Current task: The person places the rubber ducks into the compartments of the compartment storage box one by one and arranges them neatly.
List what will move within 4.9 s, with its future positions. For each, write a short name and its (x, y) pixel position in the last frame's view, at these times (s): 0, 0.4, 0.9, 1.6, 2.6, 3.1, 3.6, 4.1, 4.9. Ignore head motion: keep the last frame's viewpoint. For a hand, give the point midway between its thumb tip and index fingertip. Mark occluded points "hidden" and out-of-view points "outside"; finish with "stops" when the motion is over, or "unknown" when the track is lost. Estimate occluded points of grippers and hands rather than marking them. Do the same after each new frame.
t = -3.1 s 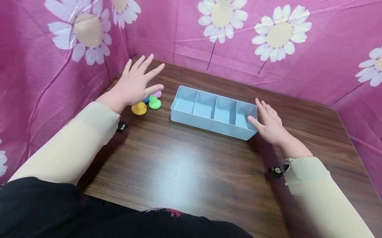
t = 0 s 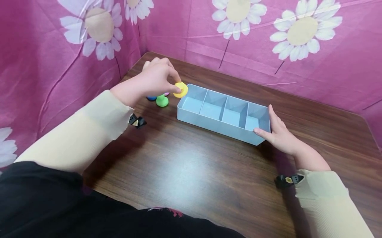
yellow rubber duck: (181, 90) (192, 91) (192, 99) (192, 104) stops
blue rubber duck: (152, 98) (152, 98) (152, 98) (152, 98) (152, 98) (152, 98) (151, 93) (151, 93) (152, 89)
left hand: (183, 87) (194, 89) (195, 96) (197, 101) (198, 100) (166, 67) (155, 86) (155, 85) (155, 83)

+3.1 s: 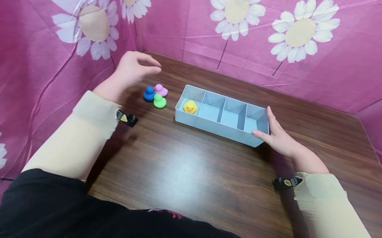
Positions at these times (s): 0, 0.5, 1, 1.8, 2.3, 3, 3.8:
blue rubber duck: (149, 94) (147, 94) (147, 94) (149, 90) (160, 84) (192, 86) (214, 102)
left hand: (163, 67) (152, 86) (153, 85) (152, 83) (163, 77) (194, 79) (218, 97)

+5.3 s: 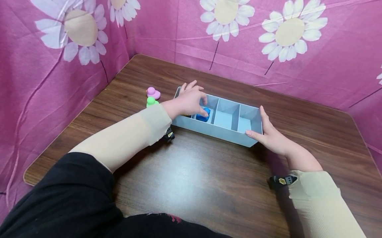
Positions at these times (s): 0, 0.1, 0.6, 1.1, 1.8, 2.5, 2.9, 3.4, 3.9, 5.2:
pink rubber duck: (153, 93) (153, 93) (153, 93) (153, 93) (153, 93) (153, 93) (153, 93) (153, 93) (153, 93) (161, 85)
left hand: (210, 111) (210, 112) (210, 111) (209, 108) (209, 111) (204, 89) (165, 72) (151, 85) (153, 90) (162, 80)

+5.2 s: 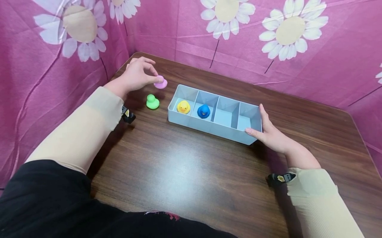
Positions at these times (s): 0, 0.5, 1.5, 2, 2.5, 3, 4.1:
pink rubber duck: (161, 82) (179, 81) (225, 101) (227, 113) (224, 116) stops
left hand: (162, 77) (183, 77) (232, 98) (234, 111) (232, 115) (233, 117) (230, 104)

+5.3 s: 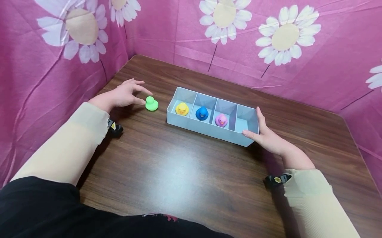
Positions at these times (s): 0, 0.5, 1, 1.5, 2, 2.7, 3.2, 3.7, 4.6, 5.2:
green rubber duck: (151, 104) (152, 105) (153, 105) (154, 102) (169, 85) (206, 95) (228, 102) (243, 113) (246, 124) (243, 126)
left hand: (150, 98) (151, 99) (152, 102) (154, 97) (169, 81) (209, 91) (233, 99) (251, 111) (258, 123) (254, 126)

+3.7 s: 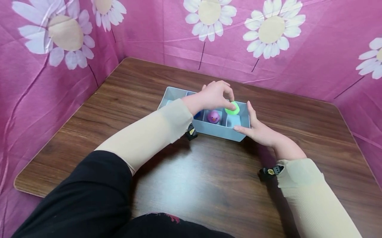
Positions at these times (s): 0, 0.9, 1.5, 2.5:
green rubber duck: (232, 108) (237, 119) (234, 122) (233, 123)
left hand: (239, 106) (247, 117) (243, 121) unknown

